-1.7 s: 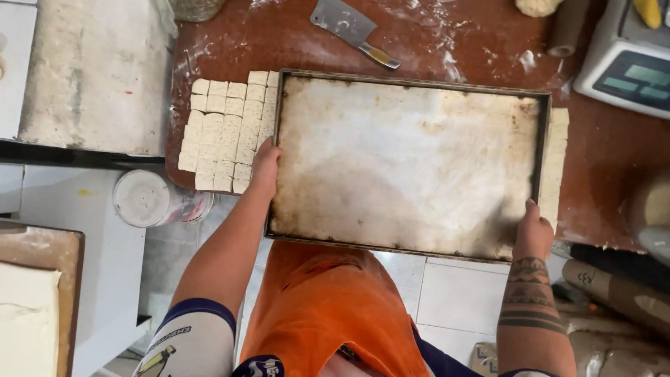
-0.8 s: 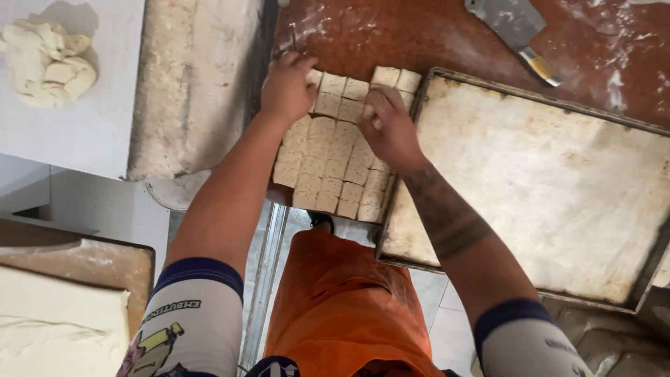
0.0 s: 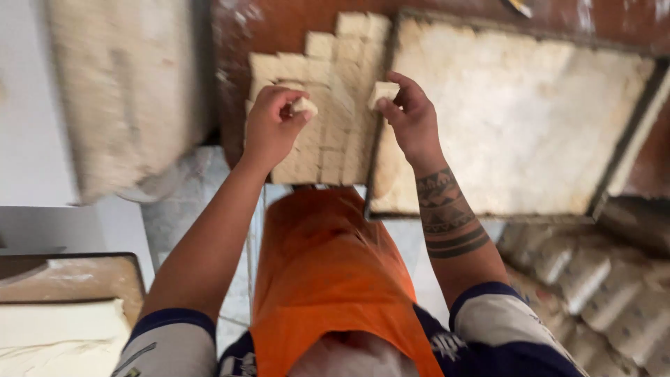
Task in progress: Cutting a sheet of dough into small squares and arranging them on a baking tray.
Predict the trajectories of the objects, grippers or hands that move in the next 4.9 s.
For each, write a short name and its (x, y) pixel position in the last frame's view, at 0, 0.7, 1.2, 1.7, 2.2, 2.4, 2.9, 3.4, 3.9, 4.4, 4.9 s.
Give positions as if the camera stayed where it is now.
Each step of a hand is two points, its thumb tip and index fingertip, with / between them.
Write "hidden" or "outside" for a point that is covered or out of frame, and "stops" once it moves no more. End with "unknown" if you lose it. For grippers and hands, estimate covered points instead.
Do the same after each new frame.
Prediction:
dough square: (304, 107) (387, 208) (381, 208) stops
dough square: (384, 93) (398, 208) hidden hidden hidden hidden hidden (403, 208) stops
stack of dough squares: hidden hidden hidden (254, 66) (257, 90) (261, 118) (263, 123) (354, 163) (395, 186) (394, 180) (398, 162)
stack of dough squares: hidden hidden hidden (302, 67) (291, 95) (294, 118) (290, 127) (427, 160) (407, 187) (417, 179) (419, 162)
left hand: (307, 114)/(303, 95) (387, 204)/(383, 201) (277, 76)/(280, 41) (262, 78)/(265, 56) (268, 106)/(258, 76) (267, 125)/(268, 104) (268, 140)/(265, 109) (357, 177)/(356, 151) (396, 196)/(396, 179) (398, 187)/(398, 161) (402, 167)/(404, 140)
right hand: (382, 100)/(391, 76) (402, 212)/(401, 195) (325, 99)/(321, 76) (298, 81)/(302, 72) (294, 105)/(298, 94) (295, 121)/(291, 105) (294, 141)/(292, 123) (424, 170)/(422, 147) (414, 201)/(413, 175) (421, 189)/(419, 156) (422, 166)/(429, 138)

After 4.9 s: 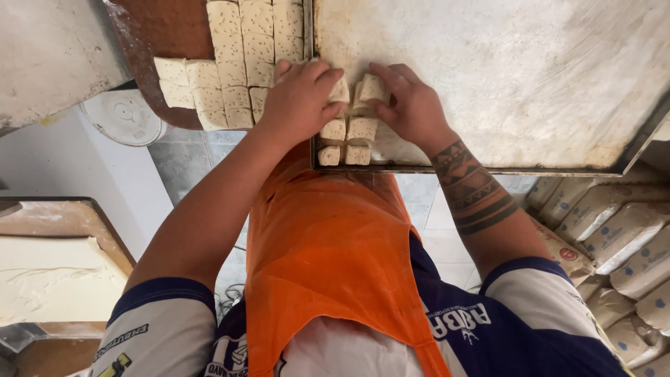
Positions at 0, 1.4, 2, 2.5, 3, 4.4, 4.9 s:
stack of dough squares: hidden (162, 98) (183, 108) (175, 64) (336, 23) hidden outside
stack of dough squares: hidden (196, 101) (200, 110) (258, 59) (376, 21) hidden hidden
left hand: (342, 107)/(342, 70) (170, 107)/(169, 84) (190, 121)/(182, 100) (183, 70)/(168, 51) (341, 38)/(340, 11) unknown
right hand: (367, 104)/(373, 66) (197, 109)/(198, 92) (205, 120)/(207, 97) (251, 63)/(262, 48) (376, 34)/(383, 11) unknown

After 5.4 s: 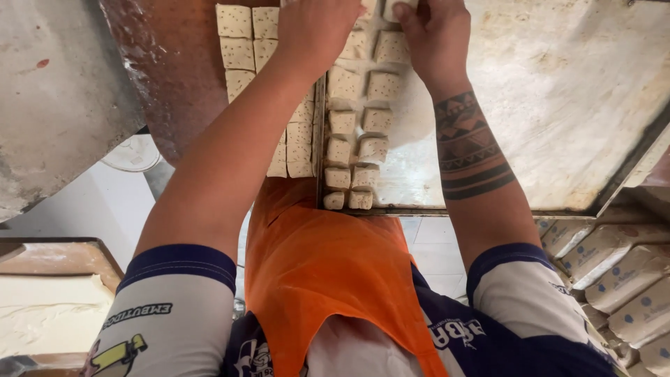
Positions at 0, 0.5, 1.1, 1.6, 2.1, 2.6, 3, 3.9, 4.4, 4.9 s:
stack of dough squares: (396, 29) (390, 64) stops
stack of dough squares: hidden hidden (240, 53) (231, 46) (248, 82) (218, 60) (369, 192) (397, 200) (404, 178) (406, 172)
stack of dough squares: hidden hidden (274, 51) (270, 52) (276, 80) (288, 68) (419, 189) (423, 200) (427, 178) (433, 172)
left hand: (348, 11)/(338, 12) (241, 26)/(235, 13) (245, 67)/(246, 44) (239, 64)/(230, 23) (247, 96)/(243, 68) (237, 81)/(215, 39) (372, 212)/(384, 173) (394, 214)/(406, 187) (403, 189)/(413, 165) (412, 179)/(411, 157)
right hand: (402, 7)/(417, 19) (282, 36)/(273, 12) (272, 61)/(267, 46) (272, 65)/(270, 46) (270, 91)/(274, 62) (283, 90)/(297, 62) (419, 205)/(421, 176) (427, 219)/(426, 185) (429, 190)/(434, 161) (440, 173)/(440, 151)

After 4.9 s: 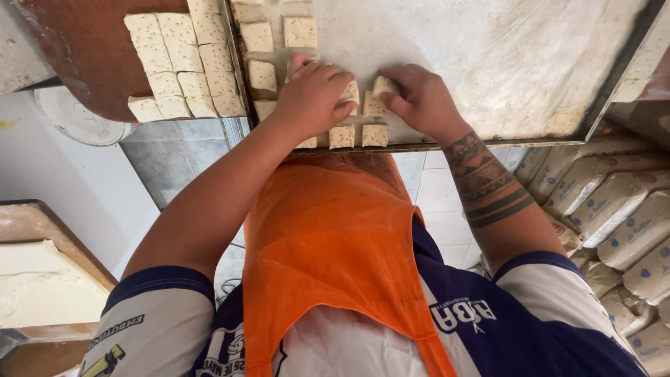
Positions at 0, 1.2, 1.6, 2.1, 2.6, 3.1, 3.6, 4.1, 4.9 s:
stack of dough squares: hidden (161, 30) (117, 15) (169, 63) (185, 34) (353, 33) (352, 20) (352, 11) (352, 11)
stack of dough squares: hidden (177, 27) (173, 7) (193, 63) (243, 36) (388, 38) (393, 20) (392, 5) (392, 5)
stack of dough squares: hidden hidden hidden hidden hidden (161, 83) (161, 83) (143, 79) (113, 73)
stack of dough squares: hidden hidden hidden hidden hidden (191, 83) (191, 83) (186, 79) (179, 72)
left hand: (354, 106)/(351, 81) (162, 47)/(136, 6) (127, 32)/(110, 14) (161, 77)/(151, 53) (184, 45)/(175, 24) (357, 42)/(356, 24) (358, 17)/outside outside (153, 85)/(138, 66)
right hand: (382, 95)/(382, 70) (185, 43)/(165, 1) (174, 24)/(168, 15) (190, 75)/(189, 55) (242, 53)/(246, 33) (394, 40)/(385, 19) (402, 12)/outside (359, 26)/(356, 8) (187, 78)/(190, 67)

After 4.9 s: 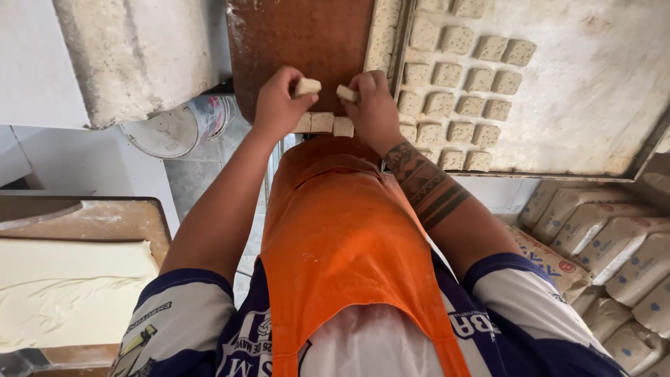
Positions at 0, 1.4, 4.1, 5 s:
stack of dough squares: (307, 87) (302, 125) outside outside
stack of dough squares: (347, 93) (332, 117) outside outside
stack of dough squares: hidden hidden (385, 110) (348, 125)
left hand: (319, 101)/(307, 85) (299, 137)/(296, 116) (398, 9)/(390, 11) (347, 132)/(346, 125)
right hand: (346, 99)/(356, 90) (331, 111)/(328, 101) (544, 39)/(545, 27) outside

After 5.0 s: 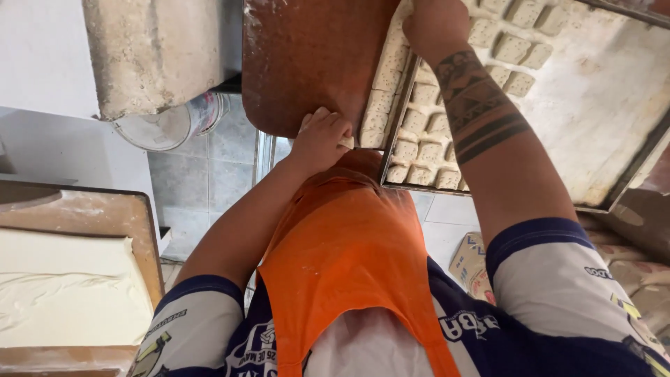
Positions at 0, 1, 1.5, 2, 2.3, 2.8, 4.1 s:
stack of dough squares: (345, 141) (404, 4) (403, 18) (336, 107) (326, 129) (450, 155) (511, 176)
stack of dough squares: hidden hidden (422, 72) (384, 58) (388, 52) (497, 134) (485, 173)
left hand: (343, 147)/(342, 140) (384, 27)/(402, 16) (392, 28)/(402, 5) (340, 119)/(338, 95) (332, 139)/(328, 117) (439, 160)/(439, 138) (503, 174)/(506, 164)

